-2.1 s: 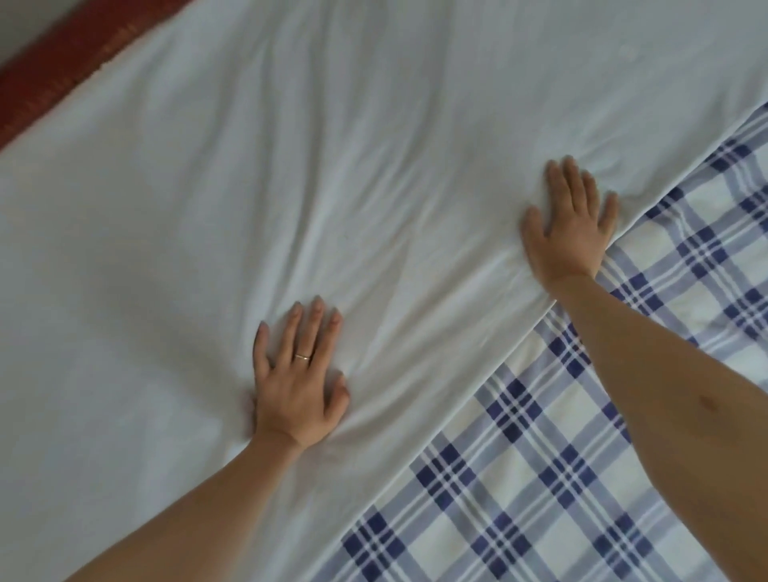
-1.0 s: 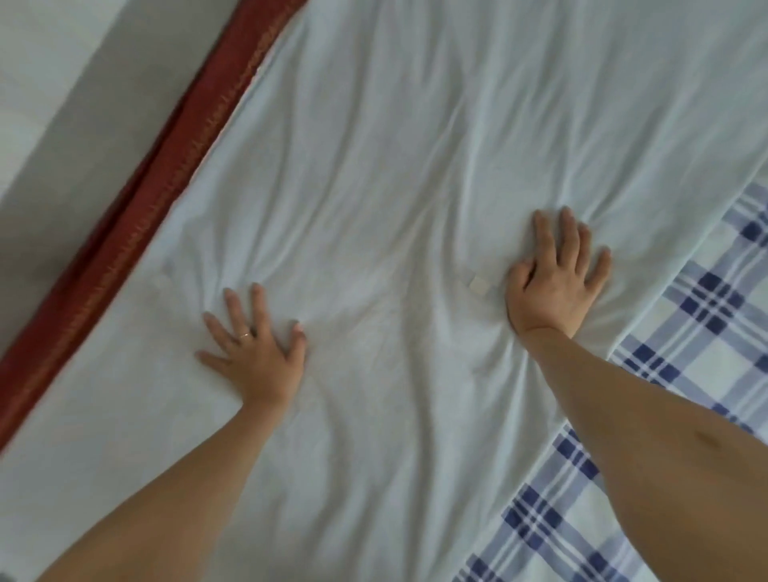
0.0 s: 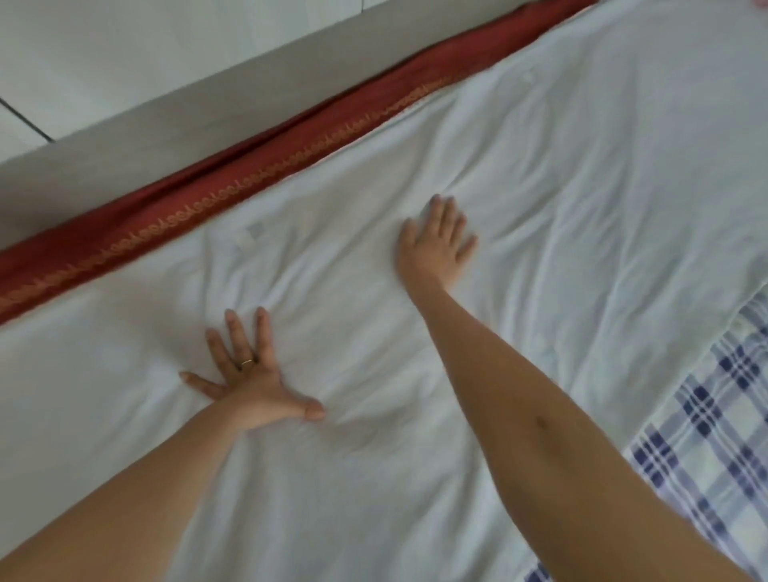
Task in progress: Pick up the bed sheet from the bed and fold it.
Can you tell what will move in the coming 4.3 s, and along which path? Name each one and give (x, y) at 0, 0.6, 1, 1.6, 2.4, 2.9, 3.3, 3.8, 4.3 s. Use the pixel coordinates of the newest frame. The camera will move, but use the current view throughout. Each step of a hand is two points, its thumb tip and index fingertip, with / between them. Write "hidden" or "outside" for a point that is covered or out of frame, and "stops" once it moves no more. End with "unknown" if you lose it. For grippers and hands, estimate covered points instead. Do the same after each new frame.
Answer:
pale striped bed sheet: (480, 288) (480, 288) (480, 288) (480, 288) (480, 288) (480, 288) (480, 288) (264, 414) (246, 454)
left hand: (330, 419)/(256, 307) (323, 420)/(253, 306) (324, 417)/(251, 306) (329, 414)/(250, 312) (145, 524)/(92, 463) outside outside outside outside
right hand: (415, 224)/(443, 198) (340, 198)/(350, 164) (360, 342)/(346, 293) (331, 376)/(352, 326) (329, 381)/(360, 342) outside/(150, 576) outside/(156, 575) outside outside

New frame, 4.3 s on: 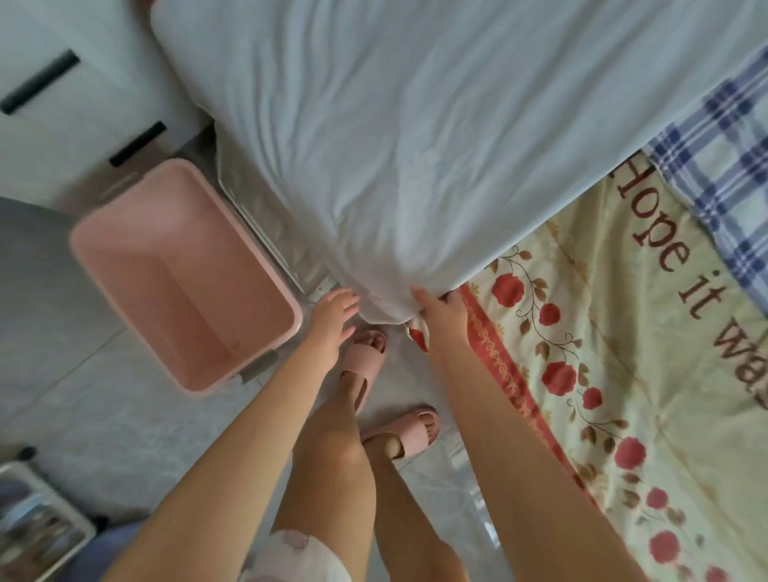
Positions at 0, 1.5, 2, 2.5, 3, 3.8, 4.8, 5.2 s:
pale striped bed sheet: (432, 96) (387, 152) (429, 91) (455, 34) outside outside hidden outside
left hand: (347, 301)/(353, 288) (264, 280)/(269, 277) (186, 259)/(175, 242) (127, 258)/(130, 224) (1, 32)/outside unknown
right hand: (411, 289)/(425, 283) (367, 318)/(371, 317) (386, 311)/(403, 298) (248, 313)/(309, 263) unknown

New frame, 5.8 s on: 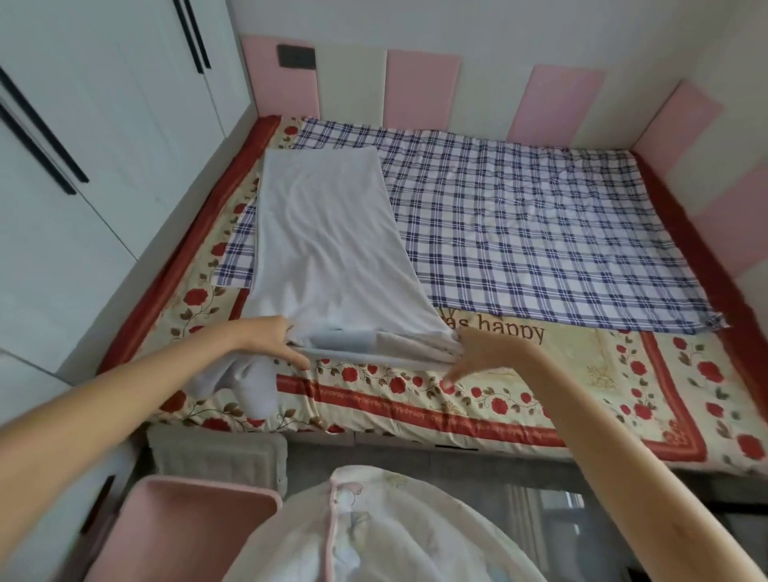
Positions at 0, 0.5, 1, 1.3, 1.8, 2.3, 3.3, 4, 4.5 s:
pale striped bed sheet: (334, 264) (324, 248) (287, 258) (278, 292) (334, 257) outside (400, 152) (369, 244) (395, 323)
left hand: (314, 366)/(293, 355) (266, 297)/(265, 288) (252, 318)/(237, 327) unknown
right hand: (443, 383)/(452, 360) (445, 295)/(448, 302) (394, 311)/(411, 332) (414, 409)/(444, 398) (408, 222)/(412, 224) outside (492, 196)/(501, 188) (524, 326)/(522, 322) (481, 493)/(505, 471)

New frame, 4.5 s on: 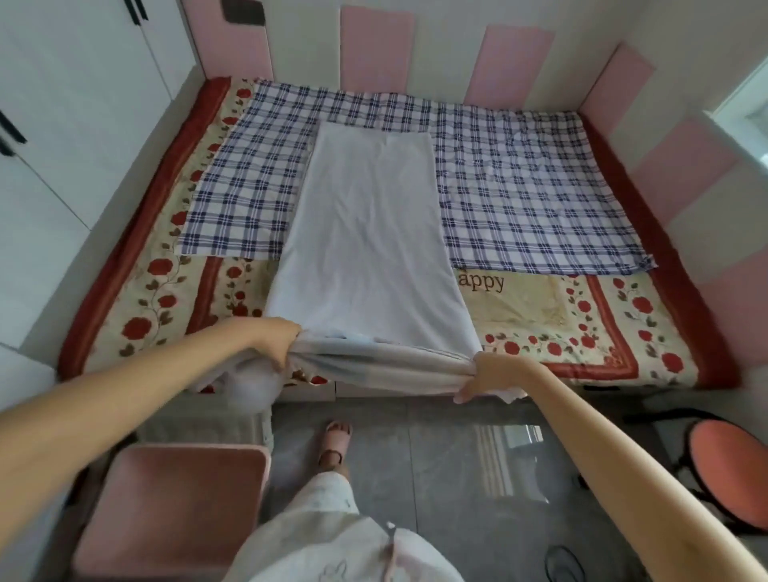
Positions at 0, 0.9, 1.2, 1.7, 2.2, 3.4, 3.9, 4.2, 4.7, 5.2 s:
pale striped bed sheet: (372, 264) outside outside (389, 113) (379, 253) (337, 298) (316, 345) (303, 370) (305, 406) (322, 506)
left hand: (287, 374)/(295, 353) outside outside (297, 89)/(319, 98) (277, 344)/(282, 351) (186, 373)/(209, 365) (200, 416)/(204, 430) (216, 516)/(198, 507) (160, 561)/(153, 575) outside
right hand: (455, 400)/(474, 383) outside outside (533, 125)/(523, 125) (478, 363)/(479, 351) (517, 443)/(498, 405) (471, 497)/(442, 501) outside/(437, 558) outside/(442, 574) outside

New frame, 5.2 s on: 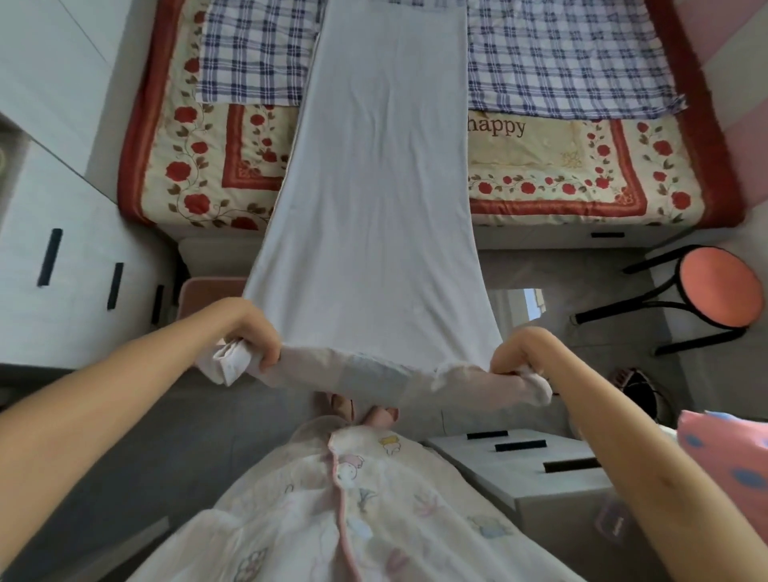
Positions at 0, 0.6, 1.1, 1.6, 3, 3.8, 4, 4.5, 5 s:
pale striped bed sheet: (382, 210) (406, 130) outside outside (391, 36) (392, 54) (393, 58) (390, 55) (390, 48)
left hand: (262, 371)/(250, 366) (313, 112)/(303, 106) outside outside outside (343, 18)/(342, 14) (344, 18)/(342, 14) (344, 21)/(344, 16) outside/(338, 2)
right hand: (504, 376)/(506, 384) (551, 133)/(551, 146) outside outside outside (462, 8)/(460, 15) (459, 20)/(460, 20) (409, 25)/(420, 15) (408, 20)/(418, 14)

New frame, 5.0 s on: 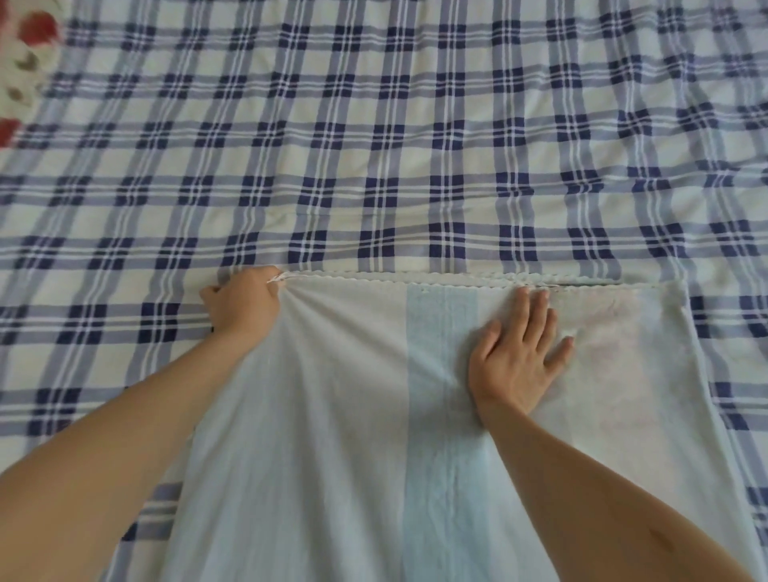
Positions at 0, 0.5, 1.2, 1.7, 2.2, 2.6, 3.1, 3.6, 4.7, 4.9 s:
pale striped bed sheet: (444, 438) (444, 437) (453, 452) (441, 464) (439, 463) (425, 482) (425, 482) (441, 468) (461, 446) (461, 446)
left hand: (265, 275)/(277, 274) (226, 287)/(227, 301) (290, 367)/(268, 329) (290, 365)/(270, 326) (291, 365)/(272, 325) (290, 364)/(271, 325) (291, 364)/(274, 325) (290, 369)/(273, 329) (290, 362)/(272, 325) (289, 360)/(271, 324)
right hand: (497, 325)/(528, 290) (497, 329)/(526, 290) (463, 315)/(464, 286) (399, 293)/(430, 281) (396, 267)/(435, 278) (348, 372)/(335, 327) (589, 313)/(640, 288) (699, 308)/(693, 301) (316, 285)/(313, 253) (346, 428)/(350, 378)

